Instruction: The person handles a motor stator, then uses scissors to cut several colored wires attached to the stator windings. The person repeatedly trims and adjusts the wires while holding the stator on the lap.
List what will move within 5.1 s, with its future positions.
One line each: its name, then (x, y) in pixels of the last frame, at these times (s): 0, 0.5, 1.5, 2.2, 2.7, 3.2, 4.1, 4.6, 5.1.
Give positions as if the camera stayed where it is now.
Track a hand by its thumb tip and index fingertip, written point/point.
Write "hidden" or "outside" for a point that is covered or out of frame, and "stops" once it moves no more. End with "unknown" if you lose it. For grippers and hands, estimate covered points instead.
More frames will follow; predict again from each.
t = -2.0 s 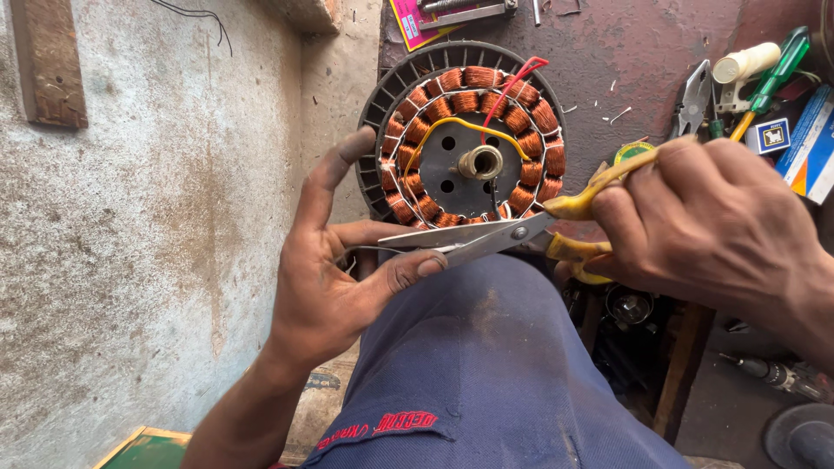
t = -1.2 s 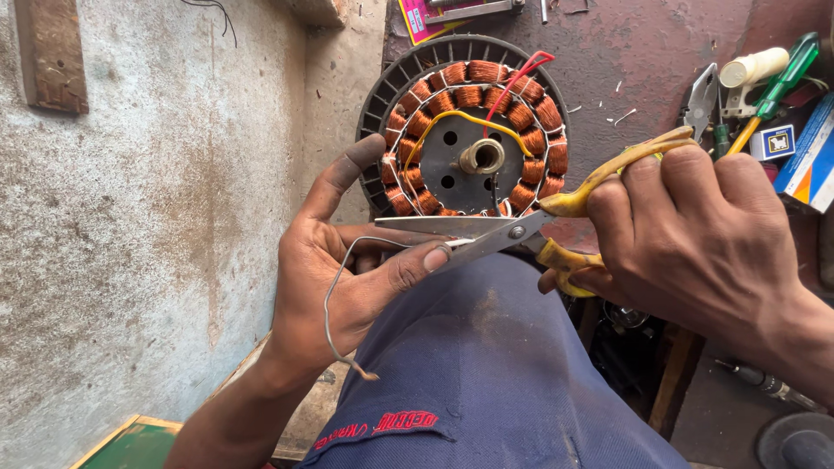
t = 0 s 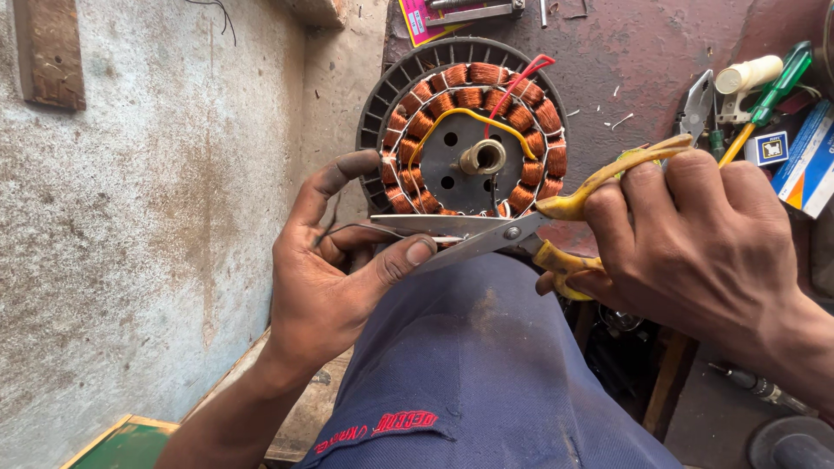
grey lead wire with white sleeve: (349, 227) (356, 230) (349, 267) (349, 231) (362, 245) (349, 247) (352, 252) (353, 255) (362, 257)
left hand: (423, 246)/(376, 159) (421, 250)/(372, 150) (418, 254)/(344, 167) (425, 251)/(359, 173) (422, 257)/(334, 164) (425, 254)/(326, 152) (436, 258)/(337, 154) (436, 255)/(342, 152) (440, 261)/(350, 159)
right hand: (560, 242)/(638, 209) (559, 233)/(648, 217) (574, 238)/(661, 230) (574, 236)/(658, 221) (578, 235)/(661, 216) (575, 229)/(661, 217) (573, 231)/(654, 206) (569, 227)/(655, 215) (553, 239)/(641, 204)

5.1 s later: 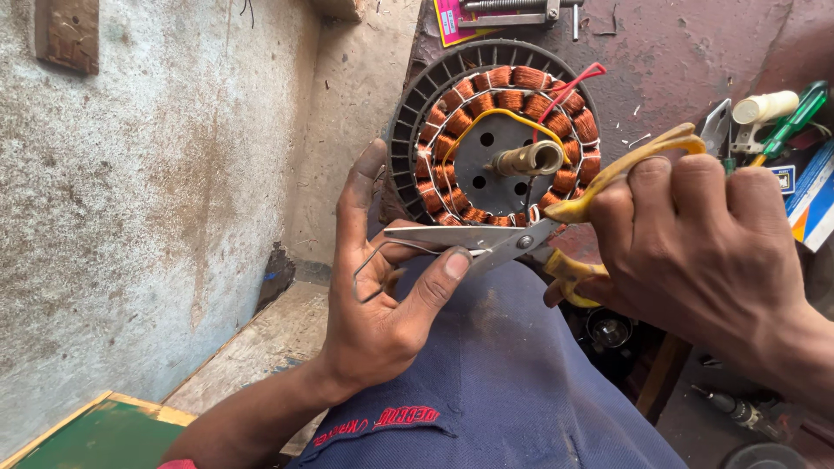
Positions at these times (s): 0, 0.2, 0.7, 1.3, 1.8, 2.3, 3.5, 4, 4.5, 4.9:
yellow-handled scissors: (533, 240) (534, 242) (544, 243) (550, 241) (547, 245) (543, 245) (546, 248) (549, 245) (554, 240) (556, 241)
grey lead wire with white sleeve: (378, 249) (379, 247) (401, 255) (379, 256) (370, 269) (378, 255) (366, 308) (366, 303) (371, 237) (371, 242)
left hand: (456, 260)/(374, 151) (459, 255)/(379, 142) (459, 260)/(372, 138) (457, 265)/(361, 138) (450, 258)/(344, 134) (442, 255)/(373, 151) (442, 272)/(414, 206) (444, 266)/(379, 171) (436, 258)/(330, 172) (444, 251)/(394, 171)
right hand: (564, 249)/(656, 222) (566, 250)/(656, 227) (581, 261)/(650, 207) (587, 259)/(654, 204) (585, 261)/(674, 228) (588, 241)/(676, 244) (592, 251)/(686, 239) (593, 255)/(682, 248) (597, 264)/(664, 233) (600, 259)/(658, 224)

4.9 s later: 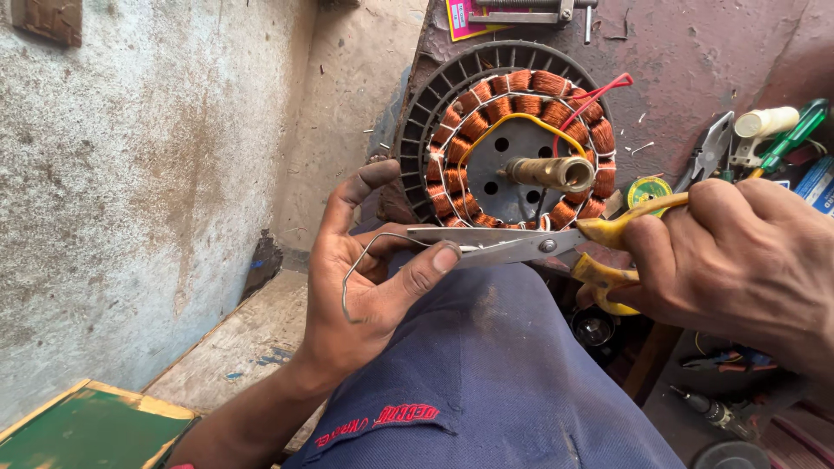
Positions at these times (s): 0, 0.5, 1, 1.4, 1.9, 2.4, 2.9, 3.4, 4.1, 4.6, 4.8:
grey lead wire with white sleeve: (371, 241) (381, 266) (384, 266) (385, 260) (384, 261) (382, 278) (380, 279) (379, 281) (383, 277) (389, 280) (390, 280)
left hand: (446, 253)/(397, 168) (456, 263)/(413, 176) (458, 265)/(418, 184) (461, 266)/(420, 186) (461, 263)/(416, 165) (445, 263)/(414, 162) (444, 266)/(378, 155) (445, 259)/(372, 152) (447, 253)/(377, 144) (454, 259)/(380, 154) (455, 259)/(384, 155)
right hand: (599, 265)/(658, 234) (582, 260)/(679, 230) (581, 250)/(684, 222) (589, 251)/(677, 234) (591, 238)/(668, 217) (590, 255)/(667, 211) (586, 244)/(674, 199) (589, 248)/(684, 208) (594, 250)/(692, 209) (603, 240)/(701, 222) (614, 252)/(703, 220)

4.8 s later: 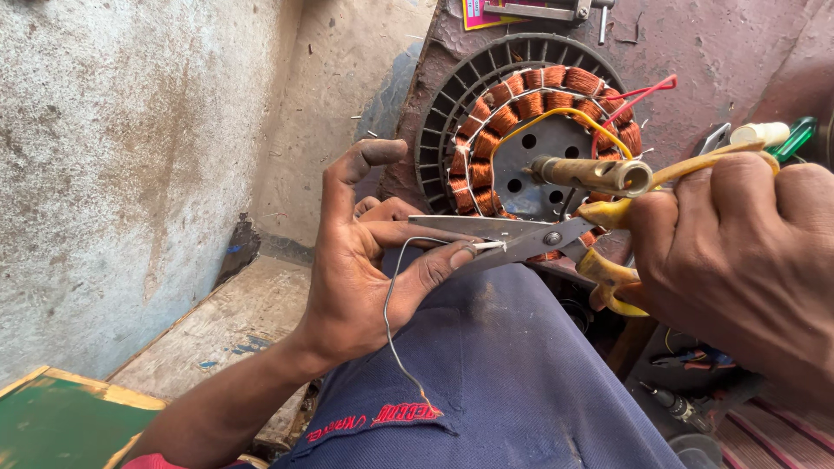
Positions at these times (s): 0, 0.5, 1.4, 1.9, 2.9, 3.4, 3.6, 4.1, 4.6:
yellow-handled scissors: (560, 237) (562, 239) (582, 227) (582, 228) (583, 233) (571, 232) (571, 230) (566, 231) (559, 232)
grey lead wire with white sleeve: (394, 274) (389, 274) (399, 282) (395, 282) (392, 274) (385, 247) (394, 230) (391, 252) (380, 261)
left hand: (461, 255)/(394, 144) (458, 251)/(377, 110) (475, 251)/(393, 110) (475, 250)/(401, 100) (455, 248)/(395, 97) (473, 252)/(393, 112) (482, 253)/(393, 115) (483, 264)/(395, 119) (488, 267)/(405, 129)
right hand: (612, 254)/(703, 228) (601, 266)/(688, 225) (630, 273)/(665, 197) (644, 280)/(687, 199) (613, 272)/(691, 227) (607, 253)/(683, 220) (608, 269)/(692, 221) (603, 258)/(684, 211) (595, 251)/(685, 200)

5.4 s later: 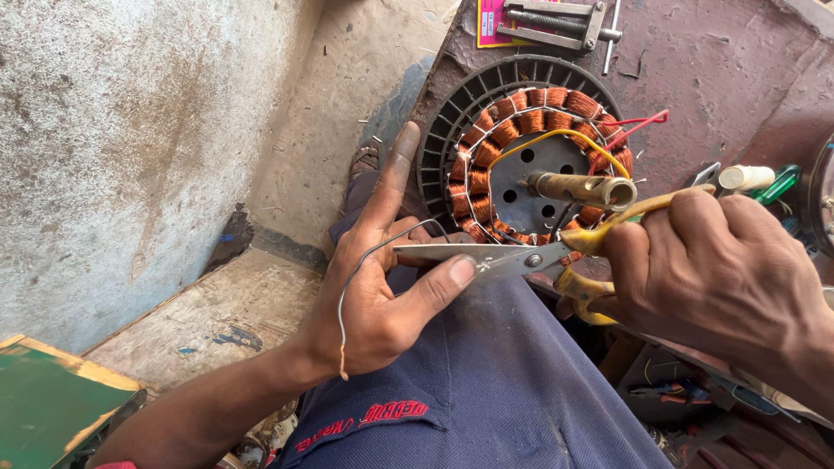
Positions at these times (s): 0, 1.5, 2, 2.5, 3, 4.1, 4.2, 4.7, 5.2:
yellow-handled scissors: (541, 259) hidden hidden hidden hidden (588, 360) (613, 378) (530, 370) (453, 340)
copper-wound motor stator: (540, 172) (539, 181) (540, 180) (543, 178) (537, 181) (530, 185) (532, 184) (533, 184) (515, 190)
grey lead wire with white sleeve: (365, 255) (383, 287) (463, 331) (490, 400) (506, 352) (358, 305) (367, 306) (394, 328) (394, 304)
left hand: (460, 269)/(400, 129) (468, 281)/(429, 151) (479, 287)/(450, 159) (489, 294)/(452, 149) (480, 297)/(503, 271) (442, 313)/(450, 279) (442, 316)/(451, 284) (463, 309)/(461, 270) (435, 313)/(437, 277)
right hand: (610, 250)/(654, 250) (527, 248)/(541, 233) (524, 306)/(568, 287) (506, 319)/(524, 321) (512, 327)/(548, 331) (564, 373)/(574, 338) (561, 402)/(574, 367) (464, 399)/(524, 357) (400, 342)/(462, 358)

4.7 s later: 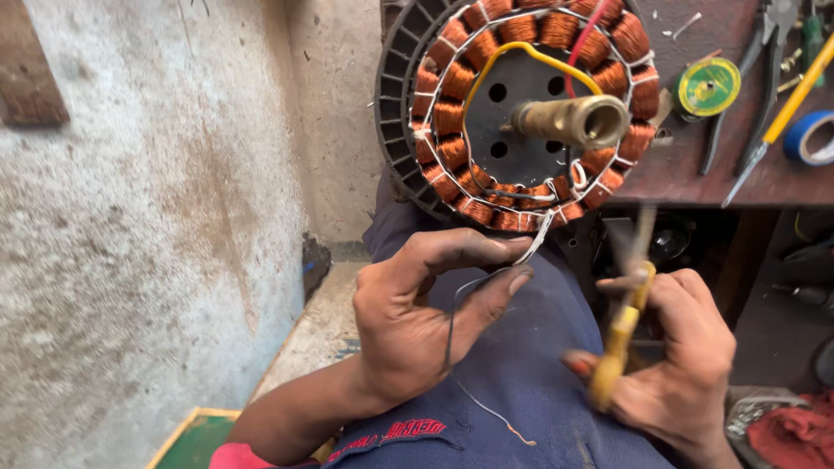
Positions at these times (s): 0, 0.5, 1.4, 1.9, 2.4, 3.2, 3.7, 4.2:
yellow-handled scissors: (632, 300) (533, 297) (509, 293) (514, 293) (538, 315) (513, 294) (509, 291) (511, 284)
copper-wound motor stator: (532, 112) (516, 127) (502, 126) (510, 125) (516, 118) (515, 129) stops
grey lead wire with white sleeve: (451, 326) (447, 296) (441, 327) (447, 336) (444, 307) (417, 327) (430, 327) (431, 324)
left hand: (517, 277)/(496, 240) (495, 285)/(479, 251) (480, 280)/(447, 227) (486, 275)/(464, 226) (497, 267)/(464, 198) (483, 269)/(443, 175) (483, 265)/(453, 213) (484, 262)/(459, 214)
right hand: (567, 353)/(620, 287) (479, 319)/(549, 313) (467, 296)/(515, 331) (475, 294)/(510, 339) (478, 311)/(524, 354) (467, 314)/(524, 326) (474, 308)/(520, 329) (484, 291)/(520, 325)

